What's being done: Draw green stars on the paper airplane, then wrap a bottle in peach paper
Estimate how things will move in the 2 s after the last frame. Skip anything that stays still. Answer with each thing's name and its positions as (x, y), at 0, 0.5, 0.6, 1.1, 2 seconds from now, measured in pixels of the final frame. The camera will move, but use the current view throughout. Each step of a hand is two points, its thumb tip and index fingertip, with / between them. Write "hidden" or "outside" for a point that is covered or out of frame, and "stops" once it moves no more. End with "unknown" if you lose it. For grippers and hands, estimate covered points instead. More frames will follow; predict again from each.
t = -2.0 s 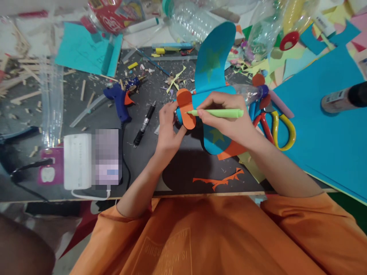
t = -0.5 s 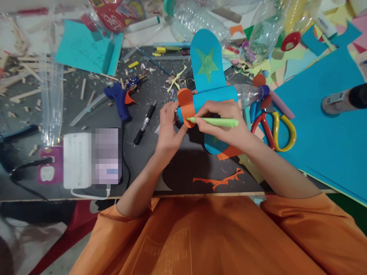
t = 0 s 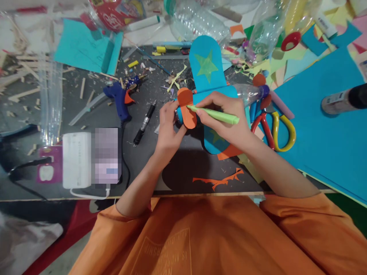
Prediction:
green highlighter pen: (215, 115) (219, 118) (217, 118) (242, 112) (239, 111)
left hand: (191, 126)/(182, 103) (191, 126)/(182, 103) (191, 126)/(183, 103) (190, 125)/(181, 103) (88, 183)/(72, 162)
right hand: (195, 112)/(195, 117) (195, 117)/(203, 125) (194, 117)/(199, 124) (221, 108)/(210, 102) (222, 115)/(217, 99)

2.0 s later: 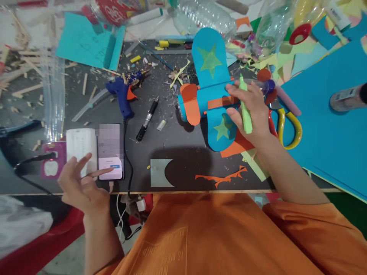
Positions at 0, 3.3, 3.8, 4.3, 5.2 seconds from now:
green highlighter pen: (245, 107) (245, 108) (245, 108) (244, 108) (260, 108)
right hand: (226, 111)/(222, 94) (226, 111)/(221, 95) (225, 110)/(221, 96) (226, 112)/(222, 95) (253, 103)/(226, 96)

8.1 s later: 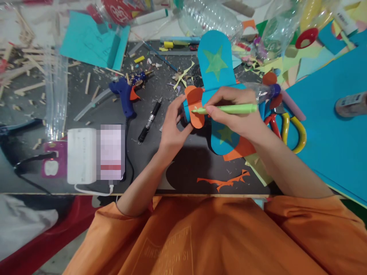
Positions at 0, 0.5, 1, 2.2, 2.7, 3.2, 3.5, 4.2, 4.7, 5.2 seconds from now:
green highlighter pen: (227, 109) (228, 110) (230, 109) (233, 107) (239, 107) (235, 109) (231, 115) (230, 114) (233, 112) (234, 112)
right hand: (202, 108)/(209, 115) (202, 110)/(210, 115) (202, 111)/(212, 114) (205, 108)/(215, 115) (215, 103)/(220, 115) (212, 106)/(217, 115) (209, 112)/(216, 121) (205, 115)/(212, 123) (209, 109)/(217, 119) (208, 111)/(215, 118)

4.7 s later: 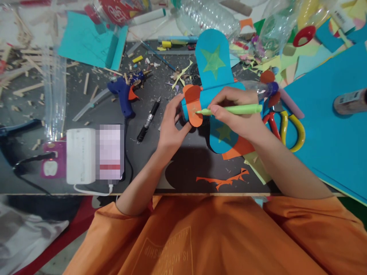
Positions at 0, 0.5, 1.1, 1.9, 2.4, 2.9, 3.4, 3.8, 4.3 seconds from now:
green highlighter pen: (231, 110) (231, 111) (252, 98) (241, 118) (275, 101) (234, 92) (295, 106) (285, 95) (252, 100)
blue and orange paper-covered bottle airplane: (218, 92) (218, 92) (218, 95) (219, 78) (223, 76) (223, 72) (220, 105) (215, 110) (195, 113)
left hand: (195, 124)/(184, 97) (195, 124)/(184, 97) (196, 123)/(184, 97) (200, 129)/(197, 112) (215, 144)/(219, 137) (206, 133)/(211, 134) (188, 115)/(193, 113) (180, 119)/(188, 113) (195, 120)/(197, 101)
right hand: (206, 108)/(215, 118) (206, 109)/(213, 117) (225, 89)/(227, 102) (217, 123)/(231, 95) (234, 106)/(260, 90) (211, 84)/(222, 75) (264, 106)/(273, 104) (258, 94)/(275, 97) (232, 99)/(236, 100)

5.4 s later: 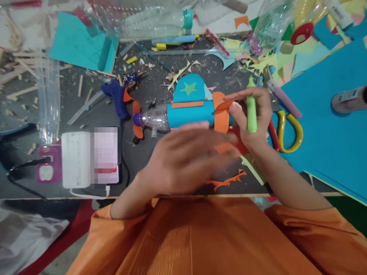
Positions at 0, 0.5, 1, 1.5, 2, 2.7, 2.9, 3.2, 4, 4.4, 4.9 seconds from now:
green highlighter pen: (251, 106) (263, 126) (253, 133) (257, 133) (278, 128) (252, 138) (245, 141) (247, 140) (251, 131) (256, 138) (255, 137)
right hand: (229, 108)/(236, 100) (243, 118)/(231, 115) (224, 124)/(224, 127) (228, 121)/(228, 126) (249, 115)/(244, 115) (226, 125)/(231, 128) (222, 129)/(224, 131) (223, 128)/(224, 130) (228, 119)/(229, 119) (228, 123)/(233, 130) (227, 124)/(231, 131)

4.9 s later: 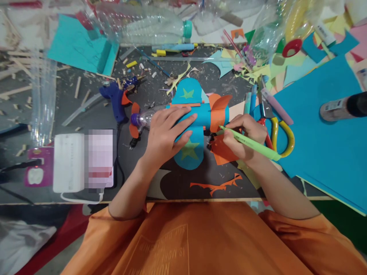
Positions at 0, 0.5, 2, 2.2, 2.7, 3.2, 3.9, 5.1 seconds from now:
green highlighter pen: (251, 143) (248, 139) (255, 129) (253, 130) (254, 130) (255, 130) (249, 136) (250, 137)
right hand: (224, 130)/(228, 136) (224, 125)/(224, 127) (227, 119)/(228, 121) (224, 121)/(225, 123) (225, 121)/(227, 123) (225, 121)/(228, 124) (221, 127)/(222, 129) (223, 127)/(224, 129)

